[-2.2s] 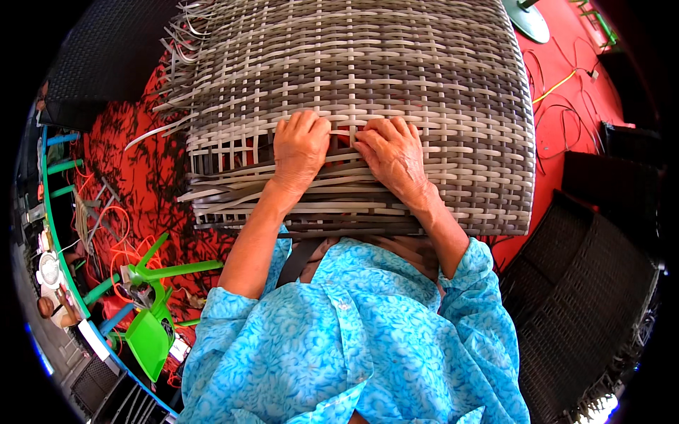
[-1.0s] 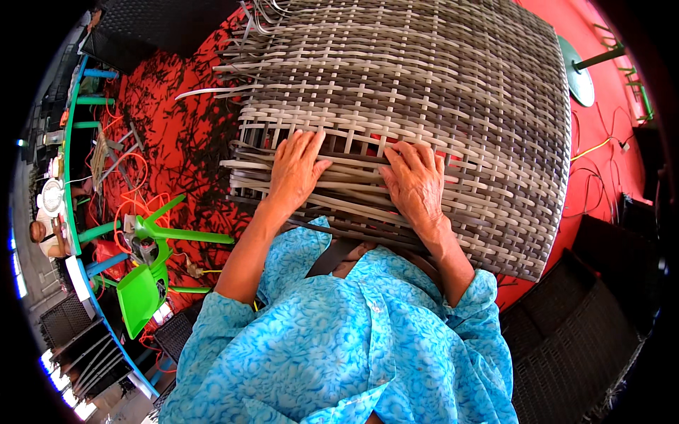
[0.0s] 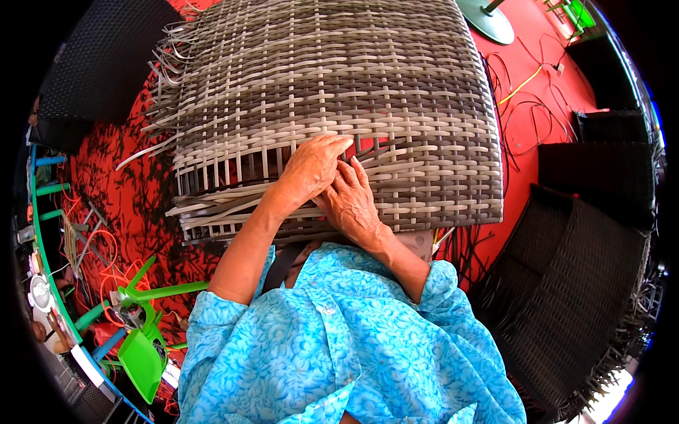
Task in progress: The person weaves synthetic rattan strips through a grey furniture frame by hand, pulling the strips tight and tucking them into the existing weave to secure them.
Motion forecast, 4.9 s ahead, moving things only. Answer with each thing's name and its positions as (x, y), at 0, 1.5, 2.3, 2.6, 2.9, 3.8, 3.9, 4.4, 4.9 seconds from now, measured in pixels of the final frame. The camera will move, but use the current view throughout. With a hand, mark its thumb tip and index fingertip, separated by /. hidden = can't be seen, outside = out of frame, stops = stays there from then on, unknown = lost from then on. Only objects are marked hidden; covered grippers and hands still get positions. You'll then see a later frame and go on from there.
long dark grey rattan strip: (255, 183) (269, 184) (308, 168) (349, 155) (350, 155) (209, 169) (178, 211) (370, 208) (469, 178)
left hand: (341, 157)/(351, 138) (237, 173)/(213, 163) (306, 154)/(305, 148) (355, 143)/(351, 138) (350, 146)/(343, 142) (90, 192)/(86, 181) (121, 177)/(116, 158) (359, 245)/(384, 230) (348, 161)/(353, 137)
right hand: (319, 192)/(318, 169) (325, 190)/(318, 164) (326, 200)/(322, 183) (322, 203)/(316, 183) (321, 202)/(316, 183) (322, 195)/(319, 175) (322, 189)/(319, 164) (440, 142)/(421, 125) (581, 153)/(581, 139)

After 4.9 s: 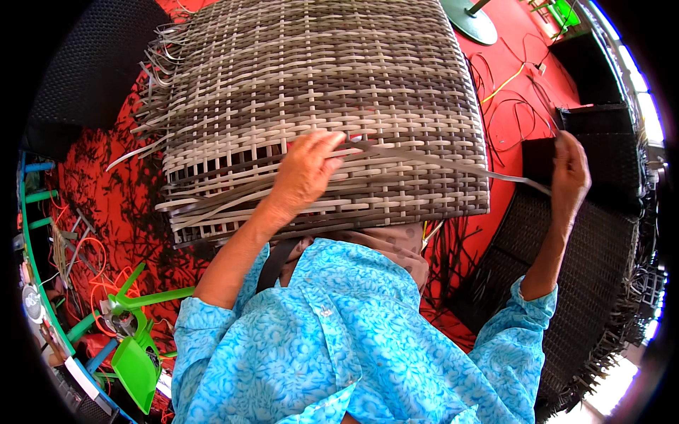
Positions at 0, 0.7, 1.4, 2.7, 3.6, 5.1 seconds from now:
long dark grey rattan strip: (456, 166) (401, 197) (411, 188) (406, 197) (397, 110) (386, 128)
left hand: (338, 157)/(342, 134) (333, 165)/(333, 150) (323, 145)/(323, 147) (304, 137)/(304, 142) (299, 138)/(299, 142) (272, 143)/(276, 146)
right hand: (563, 140)/(561, 127) (394, 130)/(397, 133) (377, 129)/(384, 134) (323, 145)/(323, 138) (323, 134)/(320, 120) (286, 141)/(287, 140)

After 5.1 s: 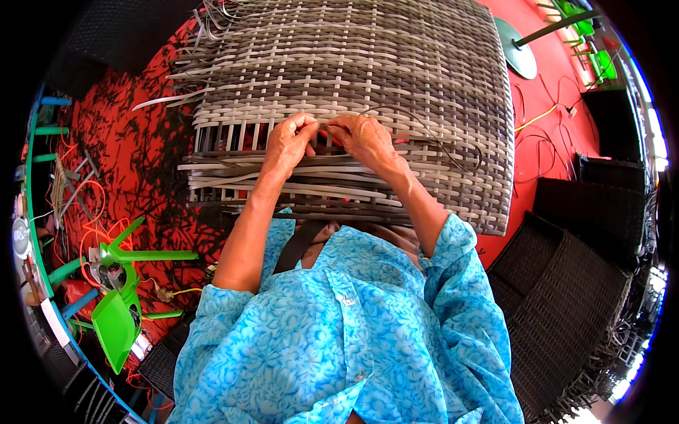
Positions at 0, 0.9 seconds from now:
long dark grey rattan strip: (433, 136) (422, 145)
left hand: (318, 121)/(321, 125) (287, 116)/(289, 122)
right hand: (334, 123)/(333, 122) (314, 122)/(314, 116)

